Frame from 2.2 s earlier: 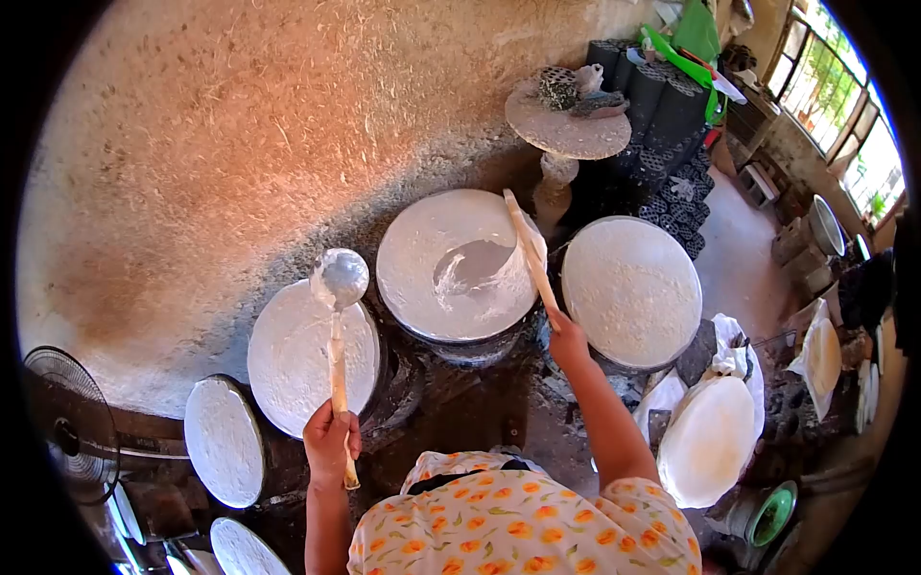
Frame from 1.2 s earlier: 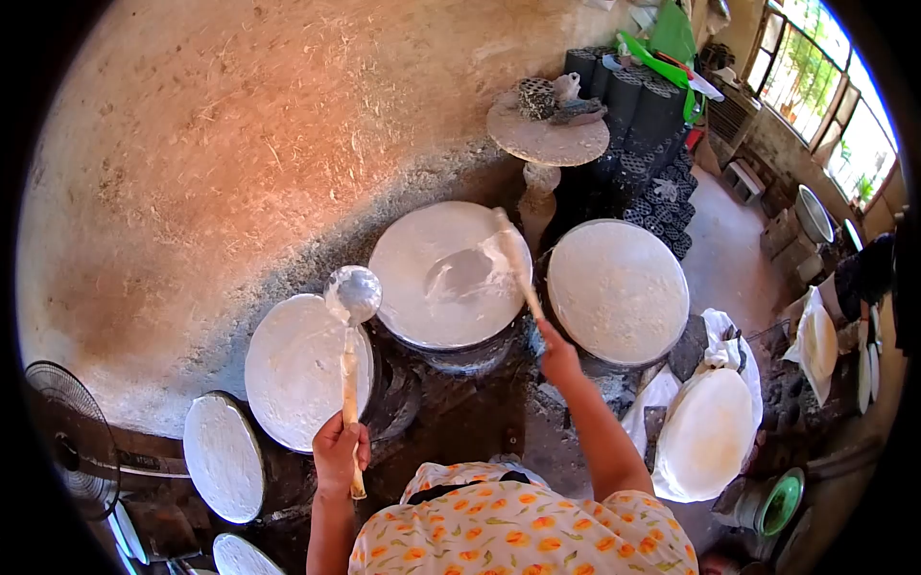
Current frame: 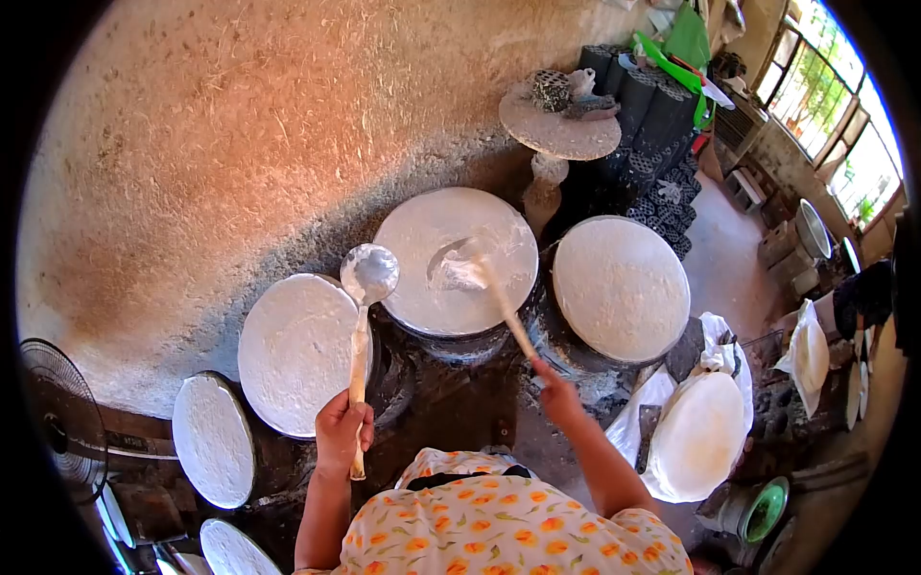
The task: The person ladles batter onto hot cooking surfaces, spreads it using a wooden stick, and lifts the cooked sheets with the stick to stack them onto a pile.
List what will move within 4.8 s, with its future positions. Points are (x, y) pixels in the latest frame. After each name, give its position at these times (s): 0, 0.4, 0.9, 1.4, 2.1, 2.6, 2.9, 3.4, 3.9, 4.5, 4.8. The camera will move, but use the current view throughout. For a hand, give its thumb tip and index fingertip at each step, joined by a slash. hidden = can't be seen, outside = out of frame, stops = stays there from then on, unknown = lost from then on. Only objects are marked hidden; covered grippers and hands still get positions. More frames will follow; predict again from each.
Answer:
metal ladle with wooden handle: (360, 345) (338, 356) (320, 368) (346, 336) (380, 338) (306, 344) (313, 347) (196, 413) outside outside outside
flat wooden stick: (509, 313) (483, 302) (491, 264) (487, 297) (448, 324) (491, 332) (465, 290) (509, 262) (370, 362) (329, 364) (340, 361)
left hand: (361, 406)/(367, 413) (352, 415)/(359, 418) (345, 423)/(351, 429) (365, 378)/(369, 387) (399, 364)/(405, 369) (333, 391)/(355, 379) (332, 392)/(350, 383) (217, 475)/(228, 453) outside outside outside
right hand: (548, 392)/(535, 363) (533, 378)/(518, 352) (532, 338)/(522, 307) (518, 343)/(501, 317) (488, 411)/(476, 375) (512, 390)/(499, 357) (516, 372)/(498, 340) (526, 316)/(518, 282) (456, 411)/(429, 392) (395, 415)/(370, 391) (408, 413)/(382, 386)

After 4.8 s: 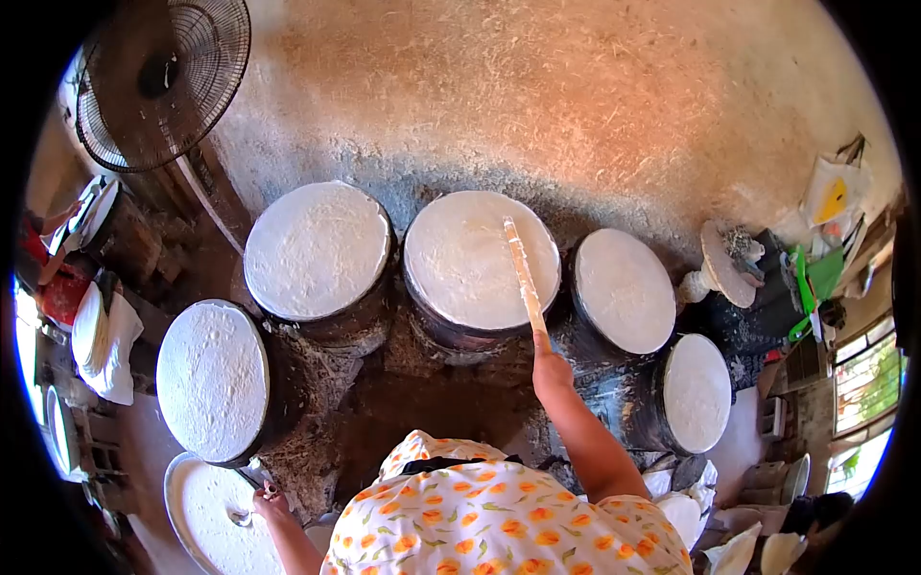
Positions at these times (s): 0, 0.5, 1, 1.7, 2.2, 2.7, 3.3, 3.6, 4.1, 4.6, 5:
flat wooden stick: (527, 287) (583, 339) (586, 372) (555, 385) (578, 389) (636, 485) outside outside (675, 490) (516, 394) (332, 404)
round white cooked sheet: (481, 260) (481, 260) (490, 259) (473, 256) (433, 201) (628, 429) (701, 552) (669, 547) (671, 531) stops
left hand: (259, 487)/(261, 486) (326, 424)/(328, 425) (490, 327)/(486, 318) (526, 291)/(523, 284) (451, 194)/(460, 192) (646, 422)/(646, 421) (695, 512)/(696, 512) (643, 518)/(645, 519) (574, 473)/(573, 473) (355, 537)/(356, 534) (271, 490)/(289, 486)
right hand: (543, 363)/(541, 330) (588, 398)/(590, 364) (605, 418)/(599, 389) (602, 455)/(595, 432) (571, 481)/(579, 455) (591, 537)/(613, 519) unknown

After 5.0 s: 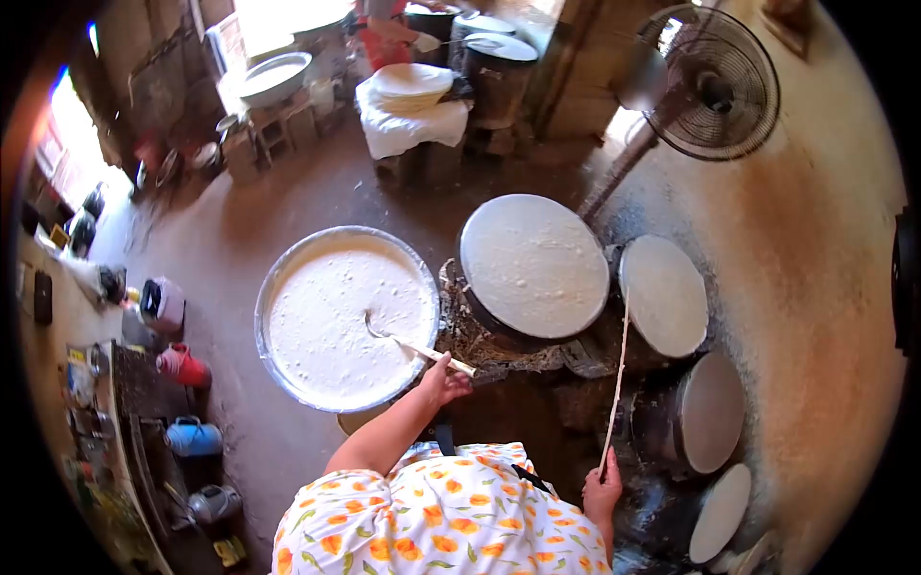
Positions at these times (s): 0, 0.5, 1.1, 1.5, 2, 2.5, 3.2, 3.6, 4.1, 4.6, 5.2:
metal ladle with wooden handle: (414, 346) (352, 315) (261, 320) (305, 381) (307, 380) (344, 340) (766, 397) (751, 436) (776, 402) (780, 386) (776, 365)
flat wooden stick: (617, 388) (596, 365) (570, 355) (562, 356) (546, 346) (560, 352) (730, 414) (717, 470) (712, 470) (727, 445) (729, 425)
left hand: (447, 356)/(451, 369) (351, 328)/(353, 331) (251, 374)/(285, 363) (303, 394)/(313, 397) (304, 403)/(314, 404) (324, 363)/(340, 368) (735, 410)/(731, 418) (721, 442)/(719, 445) (743, 394)/(757, 388) (753, 390)/(751, 393) (748, 369)/(747, 378)
right hand: (592, 475)/(608, 449) (588, 452)/(598, 428) (582, 435)/(583, 414) (578, 439)/(578, 418) (569, 432)/(568, 410) (571, 449)/(577, 421) (688, 494)/(711, 475) (671, 523)/(691, 509) (665, 521)/(685, 509) (692, 484)/(706, 473) (698, 464)/(711, 452)

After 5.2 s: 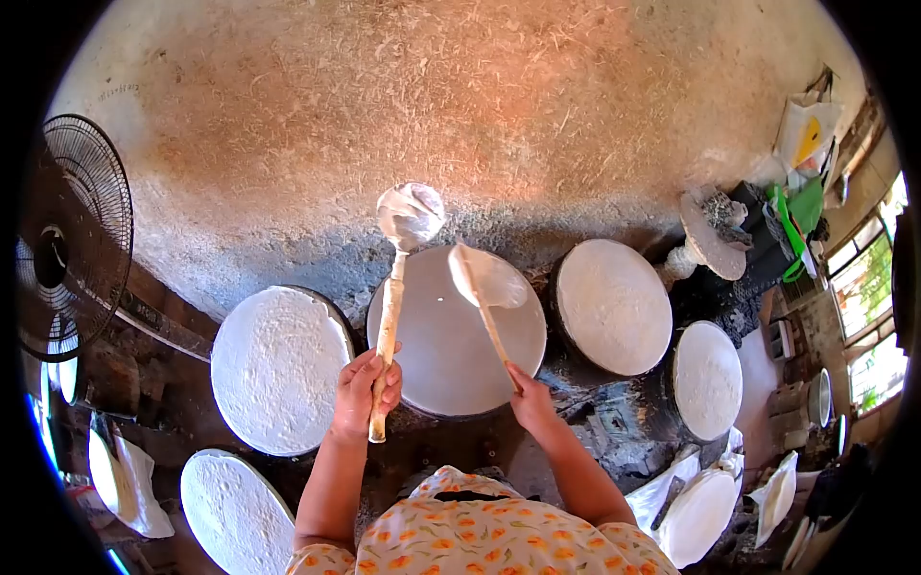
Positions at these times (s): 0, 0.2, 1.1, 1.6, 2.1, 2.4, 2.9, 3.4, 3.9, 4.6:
metal ladle with wooden handle: (393, 302) (381, 310) (360, 331) (350, 361) (351, 389) (367, 397) (388, 429) (393, 428) (341, 469) (373, 447)
flat wooden stick: (486, 316) (454, 335) (474, 334) (469, 350) (462, 369) (458, 362) (501, 383) (505, 392) (501, 412) (505, 409)
left hand: (381, 358)/(399, 350) (373, 358)/(389, 352) (349, 382)/(370, 371) (357, 413)/(370, 397) (370, 440)/(380, 421) (385, 448)/(394, 428) (410, 475)/(417, 456) (402, 477)/(413, 459) (349, 513)/(364, 497) (375, 495)/(391, 481)
right hand: (518, 395)/(512, 367) (506, 408)/(493, 382) (513, 366)/(497, 343) (537, 371)/(515, 353) (559, 372)/(531, 363) (552, 364)/(525, 356) (585, 376)/(558, 372) (586, 427)/(569, 416) (540, 474)/(524, 461) (554, 473)/(543, 459)

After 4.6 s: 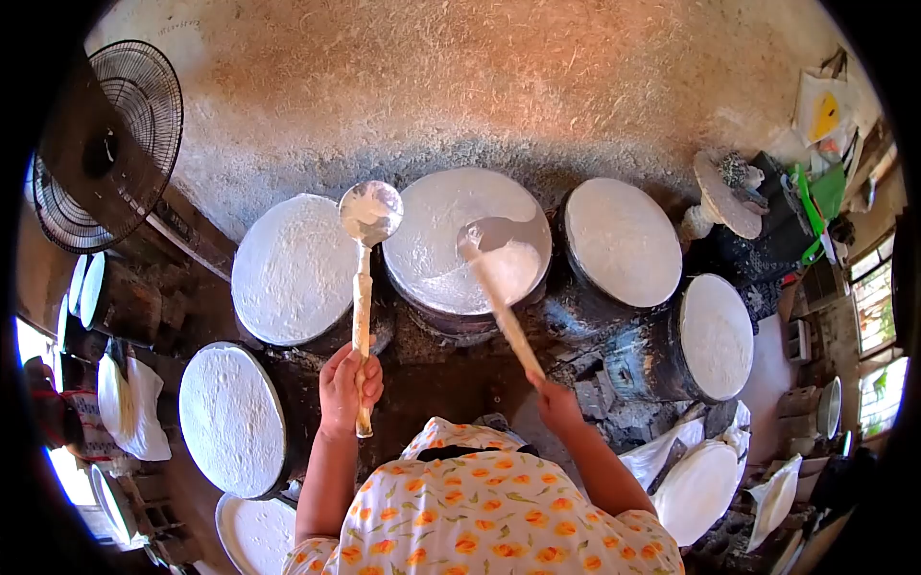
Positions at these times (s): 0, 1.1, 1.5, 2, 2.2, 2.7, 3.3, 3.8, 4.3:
metal ladle with wooden handle: (363, 299) (365, 286) (384, 273) (392, 283) (394, 288) (412, 275) (447, 297) (388, 304) (198, 379)
flat wooden stick: (504, 313) (543, 225) (548, 259) (501, 239) (478, 248) (510, 232) (478, 295) (515, 275) (502, 284)
left hand: (354, 350)/(374, 341) (354, 354)/(370, 341) (362, 343)/(381, 331) (373, 345)/(389, 337) (376, 348)/(391, 342) (392, 325)/(402, 331) (430, 335)/(440, 342) (363, 372)/(400, 361) (218, 450)/(232, 419)
right hand: (548, 392)/(537, 372) (565, 295)/(559, 268) (564, 317)/(558, 288) (536, 298)/(527, 270) (537, 308)/(522, 281) (540, 295)/(530, 267) (522, 367)/(511, 337) (538, 343)/(528, 312) (530, 338)/(518, 309)

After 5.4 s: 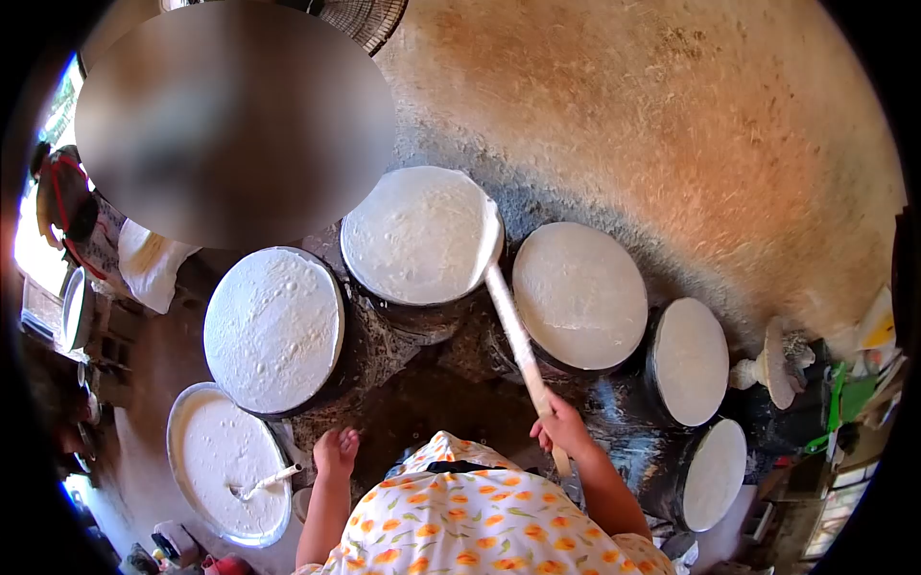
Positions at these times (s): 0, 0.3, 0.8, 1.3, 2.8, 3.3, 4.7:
flat wooden stick: (520, 345) (513, 364) (532, 367) (557, 390) outside outside (499, 412)
round white cooked sheet: (420, 236) (426, 236) (394, 224) (340, 202) outside outside hidden
left hand: (331, 429)/(337, 428) (421, 328)/(414, 319) (436, 249)/(435, 249) (347, 208)/(348, 198) outside outside/(653, 574) (328, 494)/(343, 495)
right hand: (545, 422)/(542, 388) (560, 437)/(551, 406) (575, 441)/(569, 413) (557, 475)/(568, 448) outside outside (529, 496)/(527, 477)

